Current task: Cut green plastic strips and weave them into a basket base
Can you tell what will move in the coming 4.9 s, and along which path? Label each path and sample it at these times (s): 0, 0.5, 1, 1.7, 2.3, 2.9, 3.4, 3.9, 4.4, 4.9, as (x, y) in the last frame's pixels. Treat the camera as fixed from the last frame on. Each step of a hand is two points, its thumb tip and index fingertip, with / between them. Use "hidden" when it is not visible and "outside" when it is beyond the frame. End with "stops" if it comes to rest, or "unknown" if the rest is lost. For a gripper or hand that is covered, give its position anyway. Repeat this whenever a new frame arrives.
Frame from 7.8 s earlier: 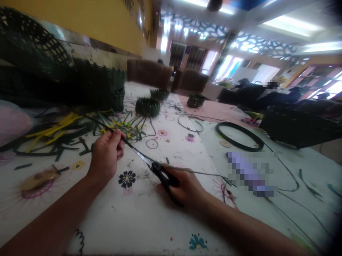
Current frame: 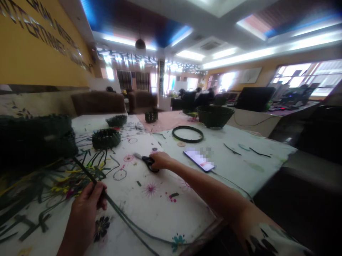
black-handled scissors: (146, 161) (148, 166) (128, 177) (123, 210) (128, 217) (124, 217) (122, 218) (122, 218) (122, 217) (119, 221)
long green plastic strip: (105, 195) hidden hidden (75, 194) (70, 198) (76, 194) (80, 194) (74, 195) (77, 195) (68, 197)
right hand: (150, 166)/(151, 161) (153, 173)/(151, 168) (131, 194)/(128, 183) (128, 217)/(123, 218) (127, 228)/(124, 225) (121, 234)/(117, 216) (122, 241)/(117, 222) (122, 241)/(117, 225) (120, 242)/(116, 222) (120, 247)/(115, 236)

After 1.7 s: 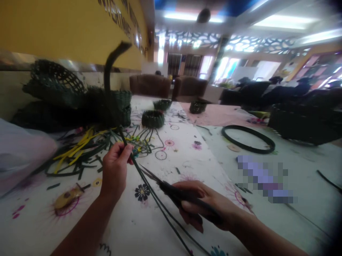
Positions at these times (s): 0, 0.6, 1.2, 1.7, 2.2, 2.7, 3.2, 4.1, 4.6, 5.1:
black-handled scissors: (172, 192) (174, 200) (167, 197) (165, 196) (165, 197) (165, 196) (164, 199) stops
left hand: (132, 145)/(131, 149) (127, 144)/(126, 147) (133, 147)/(129, 153) (136, 149)/(134, 155) (133, 145)/(131, 155) (135, 147)/(133, 157) (129, 145)/(123, 154) (129, 145)/(123, 154) (133, 147)/(129, 157) (133, 147)/(130, 157)
right hand: (182, 204)/(168, 198) (177, 213)/(167, 205) (166, 213)/(159, 192) (164, 218)/(159, 197) (164, 218)/(159, 199) (164, 219)/(159, 197) (164, 224)/(159, 210) (163, 222)/(161, 212) (164, 223)/(161, 211) (164, 223)/(160, 208)

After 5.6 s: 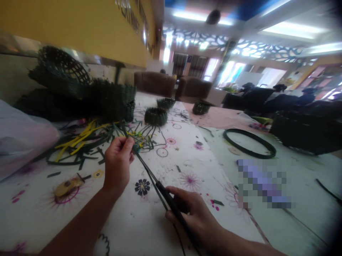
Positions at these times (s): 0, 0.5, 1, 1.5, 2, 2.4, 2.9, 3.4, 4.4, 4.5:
long green plastic strip: (135, 151) (139, 153) (140, 154) (134, 152) (137, 155) (139, 155) (136, 153) (139, 154) (137, 155) (140, 156)
right hand: (166, 215)/(165, 209) (166, 214)/(165, 207) (165, 216)/(164, 205) (165, 217)/(163, 208) (166, 217)/(163, 209) (164, 217)/(161, 202) (165, 217)/(164, 209) (165, 216)/(166, 210) (164, 217)/(161, 202) (165, 217)/(162, 200)

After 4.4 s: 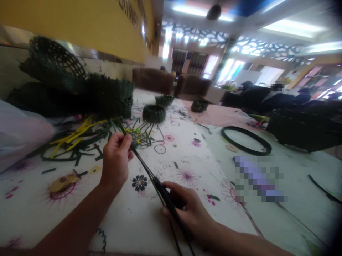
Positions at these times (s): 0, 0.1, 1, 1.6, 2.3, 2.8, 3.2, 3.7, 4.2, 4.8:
black-handled scissors: (161, 189) (162, 188) (162, 189) (163, 189) (162, 188) (163, 187) (164, 188) (165, 184) (165, 185) (166, 180)
long green plastic strip: (134, 151) (137, 151) (139, 153) (141, 156) (145, 159) (149, 166) (153, 175) (157, 178) (159, 184) (163, 181)
left hand: (134, 135)/(127, 144) (138, 138)/(132, 146) (138, 139)/(132, 147) (140, 140)/(134, 148) (140, 139)/(134, 147) (142, 140)/(134, 148) (140, 139)/(137, 148) (144, 142)/(139, 150) (141, 141)/(140, 152) (145, 143)/(143, 151)
right hand: (161, 212)/(158, 197) (162, 211)/(159, 195) (162, 211)/(160, 202) (162, 212)/(160, 198) (162, 212)/(159, 198) (162, 210)/(161, 197) (163, 208)/(162, 199) (164, 205)/(162, 195) (165, 206)/(163, 197) (165, 200)/(163, 186)

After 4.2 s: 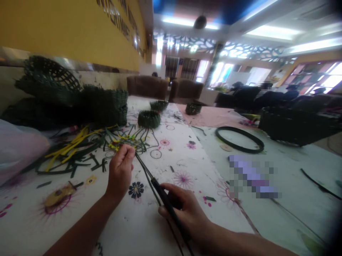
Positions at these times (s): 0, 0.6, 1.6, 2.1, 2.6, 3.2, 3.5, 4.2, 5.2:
black-handled scissors: (159, 190) (160, 185) (160, 184) (162, 182) (161, 181) (162, 180) (162, 178) (178, 152) (179, 156)
long green plastic strip: (152, 189) (156, 186) (158, 190) (160, 192) (160, 195) (164, 202) (164, 208) (203, 219) hidden
left hand: (134, 149)/(133, 159) (138, 150)/(137, 158) (139, 152)/(138, 160) (143, 155)/(143, 161) (146, 159)/(145, 165) (149, 161)/(147, 167) (149, 158)/(149, 162) (160, 163)/(159, 169) unknown
right hand: (159, 211)/(158, 202) (159, 205)/(157, 191) (160, 206)/(160, 194) (162, 201)/(163, 195) (161, 200)/(160, 188) (162, 198)/(163, 194) (161, 193)/(158, 183) (178, 167)/(180, 151) (183, 163)/(182, 165)

